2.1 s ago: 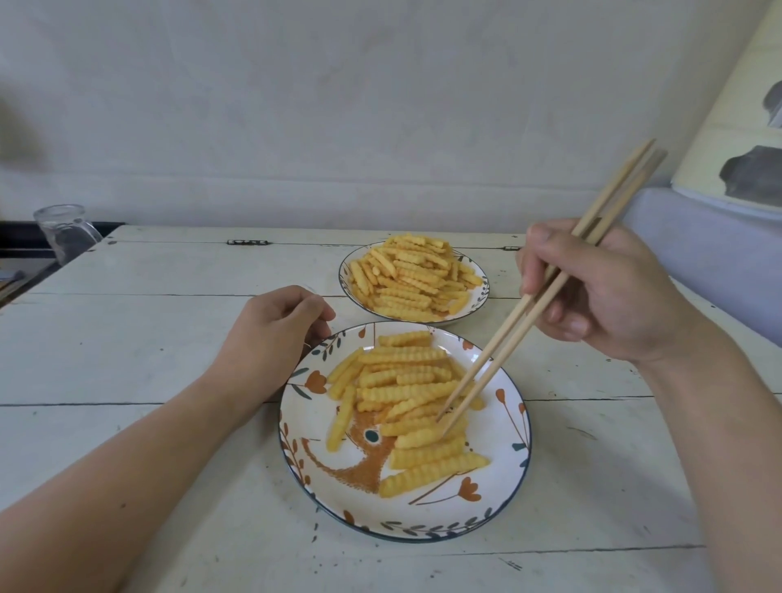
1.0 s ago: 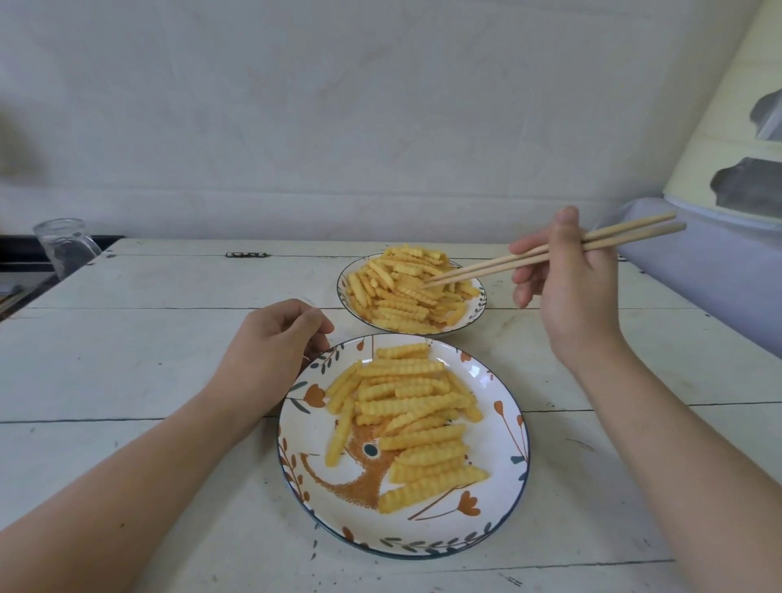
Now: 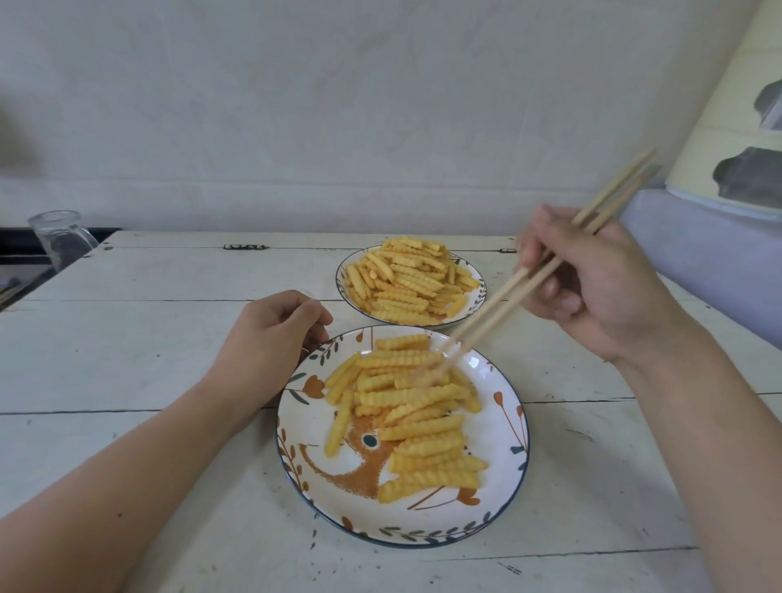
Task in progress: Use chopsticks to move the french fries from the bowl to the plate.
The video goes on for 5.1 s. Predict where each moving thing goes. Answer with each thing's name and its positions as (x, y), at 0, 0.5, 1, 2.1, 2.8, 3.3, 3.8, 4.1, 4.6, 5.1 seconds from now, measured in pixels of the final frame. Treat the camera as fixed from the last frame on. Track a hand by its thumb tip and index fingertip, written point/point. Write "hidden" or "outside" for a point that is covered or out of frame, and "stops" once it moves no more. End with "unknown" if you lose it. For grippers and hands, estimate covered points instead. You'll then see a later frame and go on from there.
pair of wooden chopsticks: (544, 267) (505, 262) (492, 278) (561, 280) (505, 266) (573, 234) (544, 319) (580, 241) (471, 260) (543, 232)
crinkle-cut french fry: hidden hidden (430, 285) (433, 438) stops
crinkle-cut french fry: hidden hidden hidden hidden hidden (415, 280) (430, 501) stops
right hand: (530, 208)/(532, 260) (494, 231)/(473, 260) (463, 251)/(458, 283) (556, 222)/(535, 289) (485, 236)/(473, 271) (586, 182)/(539, 237) (538, 246)/(528, 319) (567, 187)/(565, 242) (450, 238)/(439, 258) (556, 190)/(507, 232)

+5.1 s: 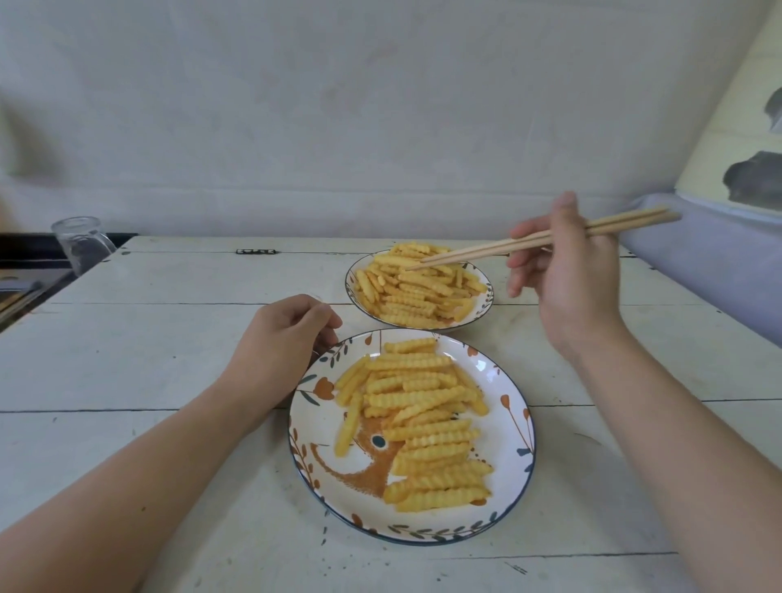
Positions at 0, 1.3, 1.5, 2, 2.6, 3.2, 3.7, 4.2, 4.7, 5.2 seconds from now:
pair of wooden chopsticks: (550, 237) (535, 211) (485, 196) (478, 203) (496, 182) (524, 166) (484, 198) (527, 136) (494, 207) (506, 179)
crinkle-cut french fry: (401, 260) (443, 464) stops
crinkle-cut french fry: hidden hidden hidden (425, 281) (413, 335) (412, 351) stops
long curved french fry: hidden hidden hidden hidden hidden hidden (413, 261) (369, 297) (417, 371) (417, 372)
right hand: (563, 196)/(514, 237) (528, 163)/(500, 216) (475, 156)/(459, 204) (459, 170)/(460, 214) (476, 108)/(478, 186) (512, 125)/(498, 176) (466, 164)/(466, 211) (516, 55)/(495, 152) (457, 169)/(477, 224) (495, 147)/(480, 190)

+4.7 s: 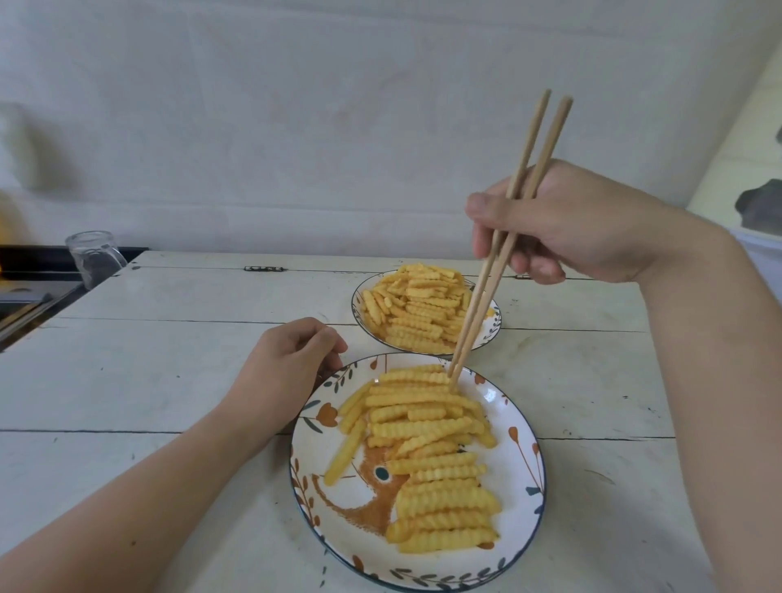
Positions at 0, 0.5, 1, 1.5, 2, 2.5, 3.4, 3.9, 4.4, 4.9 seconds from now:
pair of wooden chopsticks: (505, 237) (516, 207) (488, 229) (552, 194) (481, 234) (512, 211) (478, 257) (538, 184) (511, 221) (552, 266)
crinkle-cut french fry: hidden hidden (424, 282) (464, 338) (413, 389) stops
crinkle-cut french fry: hidden hidden hidden hidden hidden hidden (426, 409) (414, 423) stops
crinkle-cut french fry: hidden hidden hidden hidden hidden hidden hidden hidden (432, 274) (413, 366)
right hand: (467, 199)/(486, 254) (505, 175)/(490, 217) (476, 198)/(465, 236) (546, 111)/(530, 196) (451, 180)/(455, 245) (501, 172)/(486, 219) (452, 189)/(454, 268) (513, 143)/(512, 194) (497, 185)/(489, 229) (569, 185)/(537, 259)

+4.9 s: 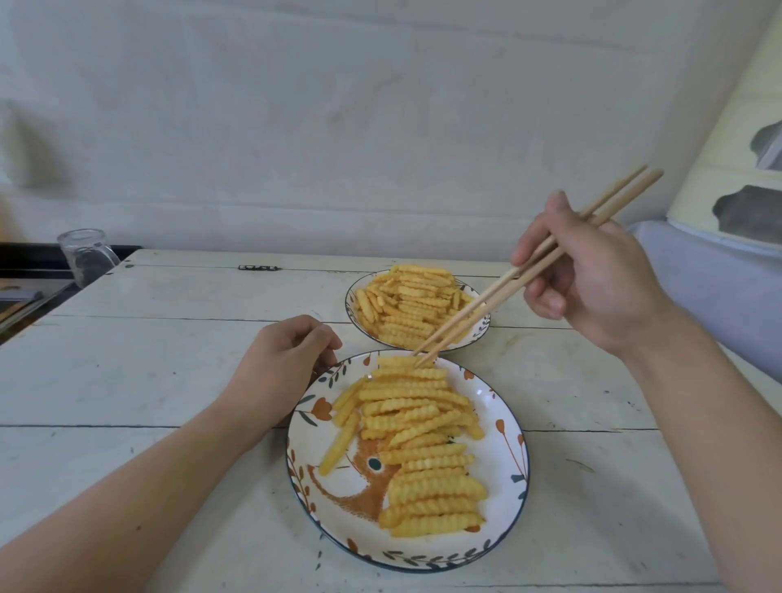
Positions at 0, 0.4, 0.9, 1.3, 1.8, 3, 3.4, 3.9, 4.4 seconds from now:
pair of wooden chopsticks: (535, 267) (581, 261) (522, 277) (509, 282) (496, 288) (535, 290) (554, 287) (527, 300) (524, 298)
right hand: (552, 190)/(522, 260) (593, 210)/(566, 252) (531, 245)/(500, 269) (513, 252)/(484, 277) (493, 260)/(473, 284) (536, 249)/(508, 293) (560, 247)/(535, 288) (537, 254)/(509, 297) (547, 250)/(514, 292)

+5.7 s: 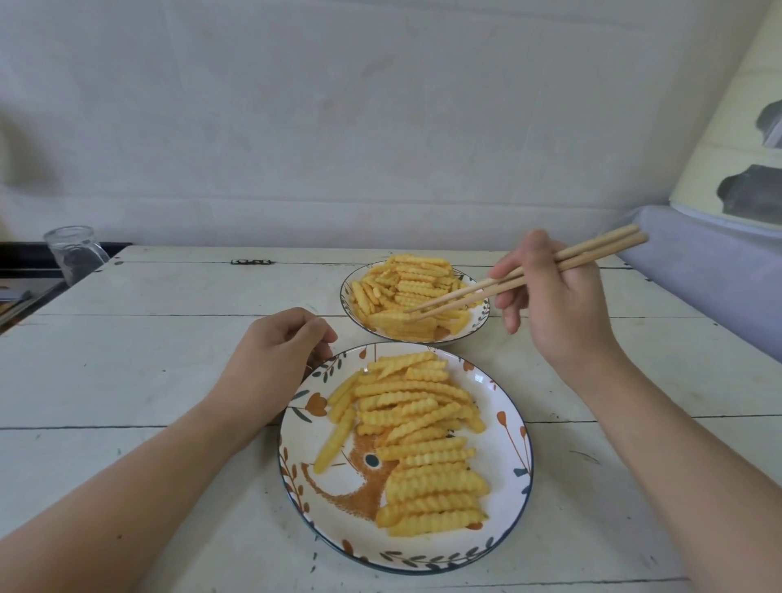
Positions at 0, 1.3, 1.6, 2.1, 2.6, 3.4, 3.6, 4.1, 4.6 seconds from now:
pair of wooden chopsticks: (523, 275) (528, 283) (532, 281) (514, 290) (497, 288) (463, 310) (532, 258) (507, 290) (493, 303)
crinkle-cut french fry: (401, 319) (418, 384) stops
crinkle-cut french fry: hidden hidden hidden hidden (396, 330) (334, 431) stops
left hand: (316, 324)/(333, 345) (317, 324)/(334, 344) (316, 325)/(335, 344) (316, 325)/(334, 344) (316, 325)/(334, 345) (300, 318)/(318, 334) (305, 322)/(324, 339) stops
right hand: (531, 230)/(495, 278) (528, 242)/(506, 285) (540, 234)/(512, 280) (531, 244)/(501, 285) (519, 240)/(488, 283) (473, 253)/(455, 302) (541, 220)/(513, 256) (493, 257)/(478, 295) (470, 271)/(466, 312)

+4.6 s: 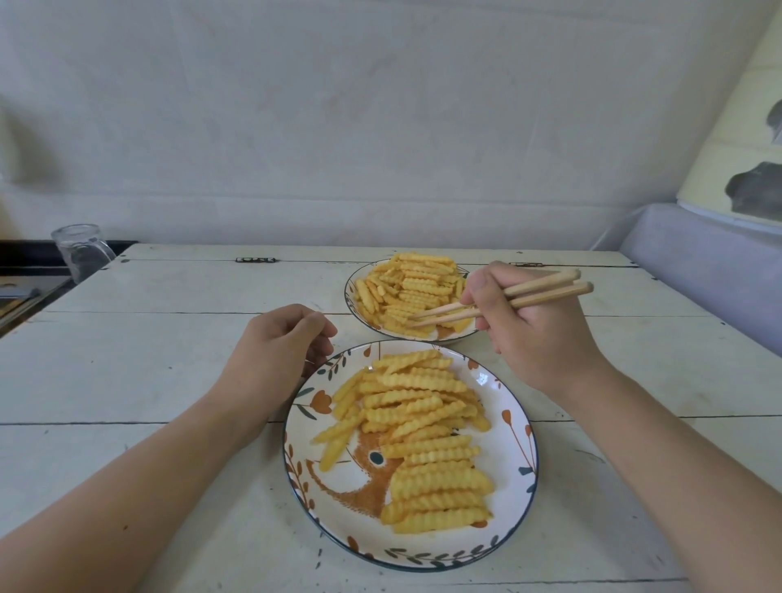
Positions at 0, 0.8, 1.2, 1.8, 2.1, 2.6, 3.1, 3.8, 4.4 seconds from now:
pair of wooden chopsticks: (499, 301) (470, 310) (536, 278) (515, 287) (531, 280) (570, 274) (538, 277) (548, 271) (562, 298)
short french fry: (413, 325) (324, 411) stops
crinkle-cut french fry: hidden hidden hidden (409, 317) (408, 313) (406, 381) stops
crinkle-cut french fry: hidden hidden hidden hidden hidden hidden (410, 312) (410, 305) (414, 442)
left hand: (314, 320)/(333, 338) (300, 315)/(319, 327) (305, 316)/(324, 334) stops
right hand: (476, 269)/(471, 310) (478, 257)/(452, 306) (537, 243)/(508, 273) (507, 251)/(485, 287) (532, 240)/(503, 279) (578, 207)/(548, 273) (538, 234)/(509, 273) (548, 225)/(514, 270) (552, 230)/(554, 298)

